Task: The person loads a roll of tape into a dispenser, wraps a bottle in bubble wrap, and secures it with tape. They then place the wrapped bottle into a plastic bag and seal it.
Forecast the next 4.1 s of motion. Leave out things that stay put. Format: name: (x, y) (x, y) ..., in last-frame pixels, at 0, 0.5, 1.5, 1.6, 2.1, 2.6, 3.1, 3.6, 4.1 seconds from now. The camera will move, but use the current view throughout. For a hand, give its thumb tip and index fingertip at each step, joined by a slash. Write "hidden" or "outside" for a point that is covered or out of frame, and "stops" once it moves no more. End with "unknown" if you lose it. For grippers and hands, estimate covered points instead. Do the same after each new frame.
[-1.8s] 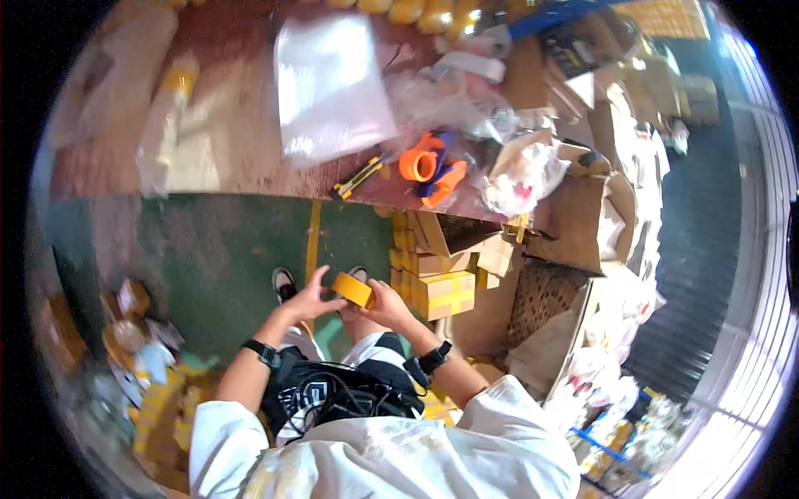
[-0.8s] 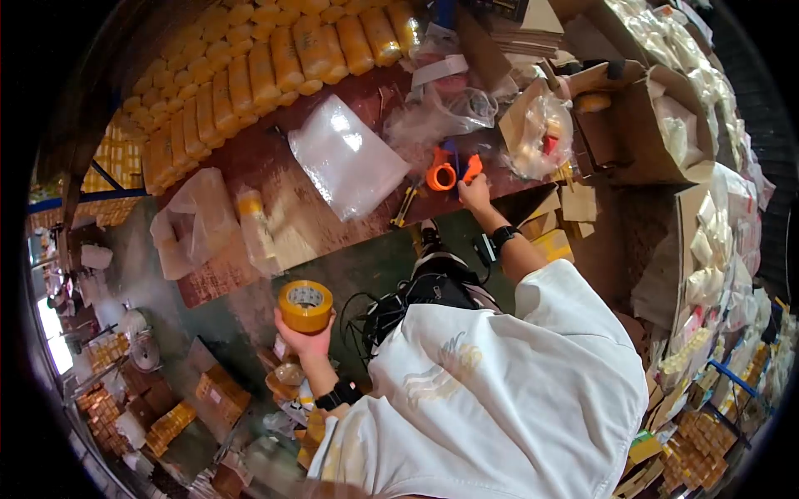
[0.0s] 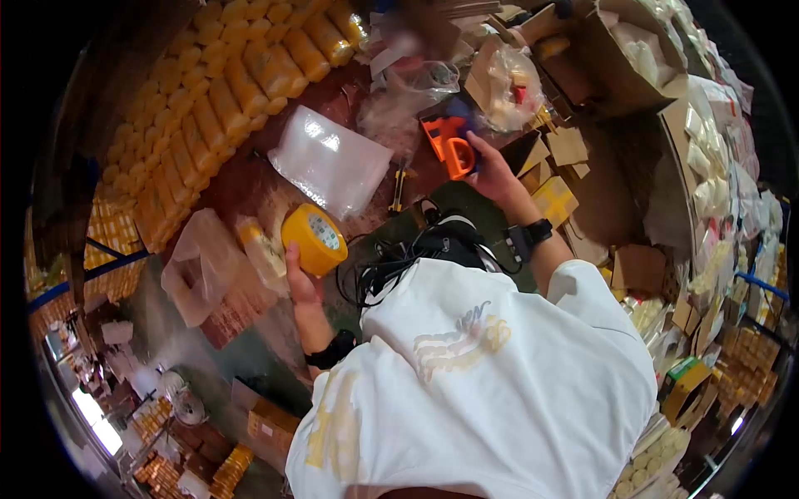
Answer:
yellow tape roll: (315, 238) (324, 254) (329, 244) (327, 241) (318, 244) (334, 246) (337, 253) (349, 257) (356, 269)
blue and orange tape dispenser: (452, 142) (369, 208) (336, 211) (334, 209) (339, 203) (366, 201) (348, 205) (351, 204) (365, 209)
small yellow-green tape end strip: hidden hidden hidden hidden hidden hidden (318, 252) (308, 269) (322, 280)
left hand: (286, 244)/(300, 226) (341, 265)/(301, 218) (303, 243)/(329, 227) (301, 237)/(324, 225) (292, 240)/(299, 222) (306, 271)/(292, 224) (317, 280)/(286, 236) (299, 264)/(292, 255) (316, 279)/(308, 272)
right hand: (472, 132)/(453, 138) (372, 222)/(376, 201) (350, 224)/(331, 210) (345, 225)/(328, 213) (355, 196)/(322, 207) (391, 180)/(328, 208) (370, 188)/(323, 216) (372, 189)/(329, 218) (407, 199)/(352, 229)

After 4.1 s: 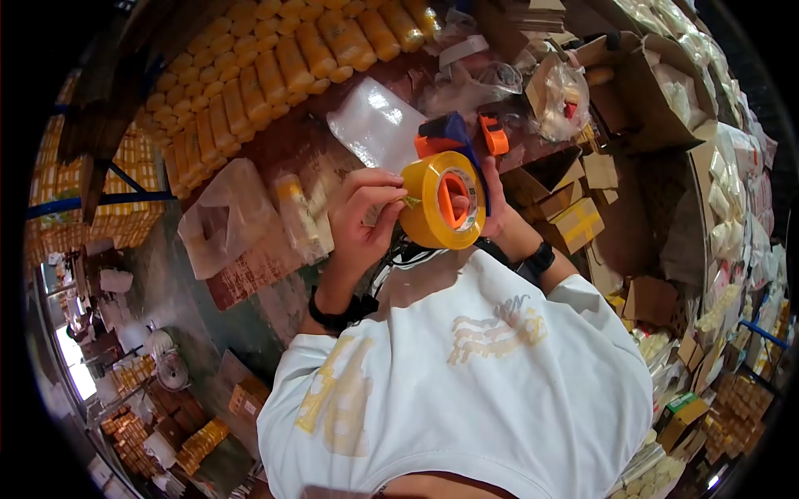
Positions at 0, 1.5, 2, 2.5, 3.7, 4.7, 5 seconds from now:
yellow tape roll: (442, 201) (430, 226) (430, 229) (425, 231) (441, 237) (431, 243) (434, 244)
blue and orange tape dispenser: (454, 152) (446, 176) (444, 177) (436, 182) (438, 180) (422, 192) (418, 193)
small yellow-green tape end strip: (411, 200) (412, 180) (414, 192) (407, 166) hidden (374, 168) (362, 163)
left hand: (404, 198)/(399, 188) (398, 178)/(399, 162) (410, 187)/(402, 177) (401, 159)/(398, 159) (420, 159)/(416, 160) (362, 153)/(364, 153) (347, 144)/(349, 142)
right hand: (494, 152)/(443, 164) (453, 214)/(417, 185) (454, 218)/(417, 191) (447, 223)/(414, 191) (458, 220)/(436, 226) (444, 230)/(412, 214) (443, 225)/(415, 219)

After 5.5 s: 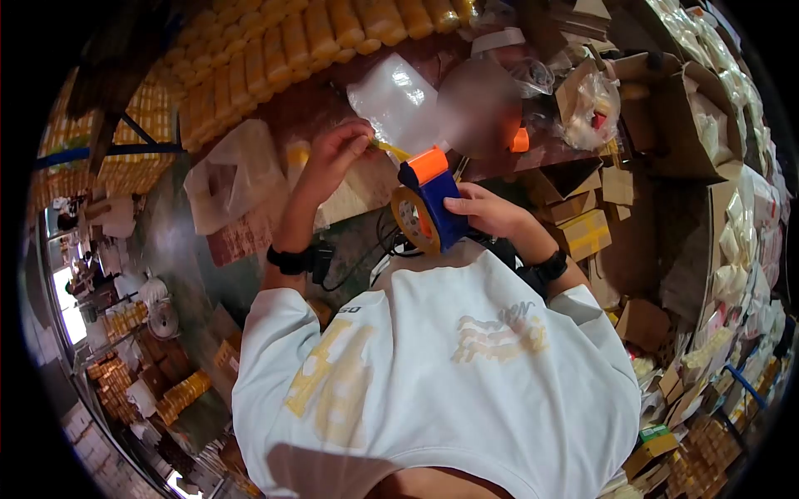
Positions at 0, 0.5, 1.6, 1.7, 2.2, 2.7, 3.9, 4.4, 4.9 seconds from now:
yellow tape roll: (416, 220) hidden hidden (581, 109) hidden hidden hidden (341, 168) (342, 170)
blue and orange tape dispenser: (436, 193) (442, 183) (558, 116) (573, 127) (578, 241) (558, 290) (446, 158) (351, 155) (321, 169)
bubble-wrapped bottle: (298, 165) (298, 165) (298, 165) (298, 165) hidden hidden (301, 167) (317, 172) (308, 180)
small yellow-green tape end strip: (382, 145) (397, 126) (568, 138) (554, 128) (559, 189) hidden hidden hidden hidden
left hand: (364, 137)/(374, 140) (396, 128)/(407, 116) (563, 140)/(563, 134) (553, 125)/(549, 124) (560, 182)/(556, 183) (550, 174)/(550, 178) (318, 177)/(286, 174) (326, 185)/(308, 172) (326, 191)/(299, 177)
right hand: (445, 199)/(425, 198) (446, 192)/(447, 180) (561, 116)/(553, 123) (578, 132)/(571, 125) (580, 240)/(577, 242) (563, 286)/(550, 293) (441, 161)/(452, 172) (344, 158)/(357, 159) (314, 170)/(335, 172)

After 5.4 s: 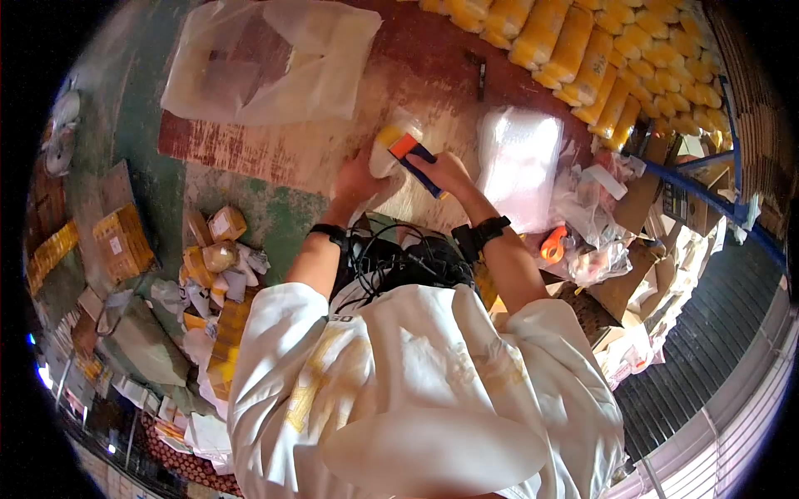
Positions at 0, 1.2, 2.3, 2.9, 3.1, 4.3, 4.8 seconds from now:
yellow tape roll: (437, 191) (428, 201) (421, 205) (418, 200) (418, 203) (430, 228) (430, 232)
blue and orange tape dispenser: (416, 163) (412, 165) (409, 169) (407, 167) (406, 167) (422, 197) (429, 199)
bubble-wrapped bottle: (388, 152) (384, 147) (380, 153) (393, 159) (385, 153) (401, 154) (416, 161)
left hand: (391, 178)/(373, 135) (385, 173)/(382, 134) (387, 174)/(380, 133) (388, 181)/(379, 139) (385, 173)/(377, 137) (403, 174)/(393, 147) (416, 178)/(405, 144)
right hand: (408, 160)/(429, 180) (403, 159)/(421, 183) (402, 160)/(415, 183) (400, 155)/(411, 180) (402, 157)/(414, 181) (417, 188)/(428, 204) (425, 189)/(429, 204)

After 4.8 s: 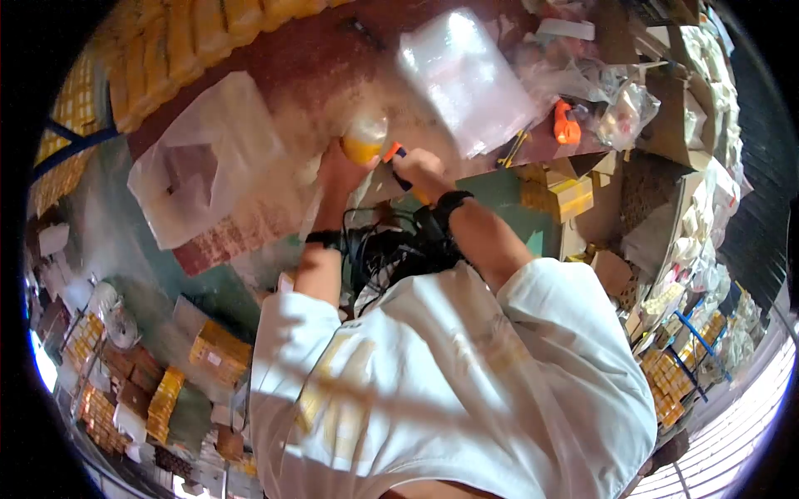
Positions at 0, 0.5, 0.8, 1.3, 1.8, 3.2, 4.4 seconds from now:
yellow tape roll: (422, 192) (420, 161) (398, 171) (403, 186) (398, 180) (397, 185) (403, 184)
blue and orange tape dispenser: (399, 165) (428, 145) (383, 154) (359, 169) stops
bubble-wrapped bottle: (362, 143) (353, 133) (351, 139) (350, 141) (349, 133) (358, 132) (355, 136)
left hand: (373, 157)/(343, 138) (361, 150)/(332, 129) (356, 174)/(351, 168) (351, 184)/(336, 180) (355, 185)/(329, 155) (360, 183)/(318, 162) (351, 183)/(331, 155)
right hand: (388, 160)/(405, 169) (425, 148)/(430, 162) (379, 155)/(400, 169) (345, 169)/(375, 173) (339, 171)/(373, 170) (343, 173)/(379, 169) (344, 178)/(380, 167)

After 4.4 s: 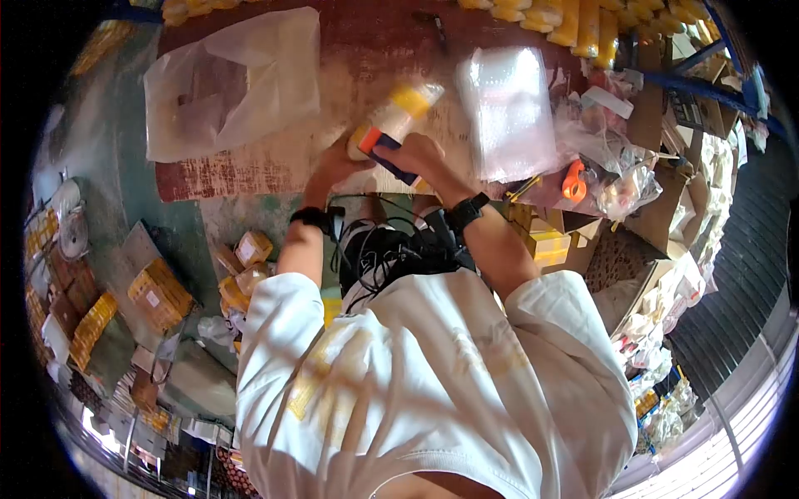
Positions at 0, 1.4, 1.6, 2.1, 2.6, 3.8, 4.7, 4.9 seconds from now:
yellow tape roll: (421, 183) (418, 177) (417, 178) (428, 194) hidden (452, 129) stops
blue and orange tape dispenser: (388, 155) (387, 151) (384, 152) (405, 163) (435, 139) (449, 133) stops
bubble-wrapped bottle: (392, 121) (381, 109) (388, 105) (390, 110) (382, 120) (346, 146) (366, 146) (361, 145)
left hand: (371, 164)/(361, 130) (366, 157)/(345, 123) (371, 156)/(349, 117) (380, 151)/(366, 127) (364, 126)/(377, 128) (307, 157)/(333, 159) (343, 110)/(333, 108) (320, 141)/(313, 144)
right hand: (373, 155)/(407, 159) (371, 149)/(402, 159) (371, 150)/(404, 157) (391, 158)/(418, 164) (429, 147)/(446, 152) (377, 169)/(371, 164) (402, 153)/(396, 144) (400, 138)/(389, 126)

